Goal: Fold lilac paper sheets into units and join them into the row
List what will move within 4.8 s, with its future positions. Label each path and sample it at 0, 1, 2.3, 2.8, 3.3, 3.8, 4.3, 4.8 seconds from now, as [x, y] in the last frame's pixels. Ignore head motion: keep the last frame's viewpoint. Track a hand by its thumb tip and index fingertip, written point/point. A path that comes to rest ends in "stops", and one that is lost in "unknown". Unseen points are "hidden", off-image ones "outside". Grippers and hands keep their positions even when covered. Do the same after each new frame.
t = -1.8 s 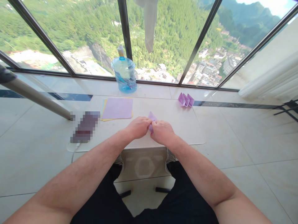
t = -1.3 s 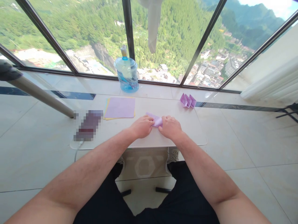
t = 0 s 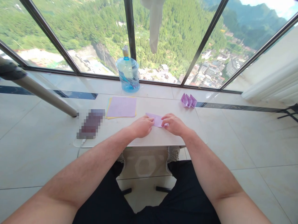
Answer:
right hand: [165, 126]/[161, 127] [167, 122]/[164, 123] [162, 118]/[163, 118] [162, 118]/[163, 118] [162, 118]/[162, 118] [160, 121]/[166, 115] [163, 119]/[168, 117] [167, 117]/[168, 119]

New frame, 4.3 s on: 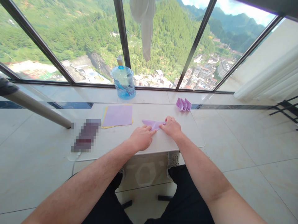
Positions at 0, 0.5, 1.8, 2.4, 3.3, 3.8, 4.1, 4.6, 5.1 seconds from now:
left hand: [152, 138]/[156, 132] [152, 138]/[156, 132] [149, 131]/[149, 131] [149, 130]/[149, 130] [148, 131]/[146, 122] [147, 131]/[145, 122] [148, 131]/[146, 123] [144, 125]/[147, 124] [143, 126]/[146, 128]
right hand: [160, 125]/[165, 122] [164, 122]/[165, 124] [154, 131]/[158, 125] [154, 131]/[158, 125] [153, 129]/[154, 122] [153, 129]/[154, 122] [154, 129]/[154, 123] [154, 126]/[153, 125] [155, 126]/[153, 127]

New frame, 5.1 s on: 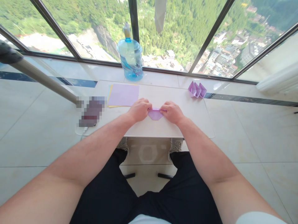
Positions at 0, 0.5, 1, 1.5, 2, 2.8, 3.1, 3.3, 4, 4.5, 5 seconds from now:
left hand: [149, 109]/[152, 111] [153, 118]/[154, 111] [154, 118]/[155, 113] [153, 117]/[153, 117] [152, 119]/[155, 112] [156, 121]/[156, 112] [156, 121]/[156, 113] [155, 121]/[156, 112] [158, 117]/[156, 114] stops
right hand: [161, 110]/[160, 112] [163, 114]/[160, 113] [162, 117]/[161, 116] [163, 116]/[163, 117] [164, 117]/[159, 112] [168, 117]/[169, 112] [168, 117]/[169, 111] [167, 117]/[166, 109] [161, 112]/[161, 113] [161, 111]/[162, 112] [162, 109]/[162, 108]

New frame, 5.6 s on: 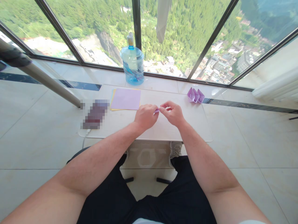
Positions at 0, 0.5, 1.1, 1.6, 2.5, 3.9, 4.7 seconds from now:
left hand: [158, 111]/[157, 112] [156, 102]/[152, 100] [156, 105]/[150, 102] [158, 107]/[153, 106] [155, 104]/[153, 103] stops
right hand: [160, 108]/[161, 108] [158, 109]/[160, 111] [160, 108]/[161, 111] [163, 110]/[166, 113] [168, 106]/[171, 108] [173, 101]/[172, 105] [169, 108]/[167, 106]

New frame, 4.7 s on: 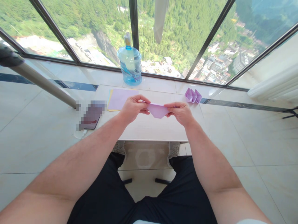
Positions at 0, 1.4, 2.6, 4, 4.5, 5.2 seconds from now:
folded lilac paper: [158, 111] [157, 114] [158, 115] [155, 111] [155, 114] [153, 119]
left hand: [151, 105]/[149, 103] [156, 111]/[154, 108] [158, 112]/[155, 112] [153, 109]/[152, 111] [155, 112]/[152, 113] [159, 112]/[157, 111]
right hand: [166, 108]/[164, 106] [159, 112]/[158, 114] [157, 112]/[158, 115] [161, 110]/[159, 110] [164, 107]/[161, 103] [163, 107]/[158, 103]

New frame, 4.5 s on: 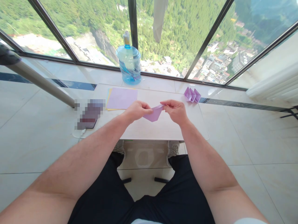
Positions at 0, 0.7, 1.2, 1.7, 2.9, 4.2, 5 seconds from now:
folded lilac paper: [154, 114] [153, 119] [151, 119] [148, 123] [148, 122] [160, 111] [156, 115]
right hand: [164, 107]/[160, 103] [162, 107]/[158, 102] [161, 106]/[159, 104] [159, 111]/[157, 109] [157, 110]/[158, 112] [170, 103]/[173, 106] [162, 106]/[164, 108]

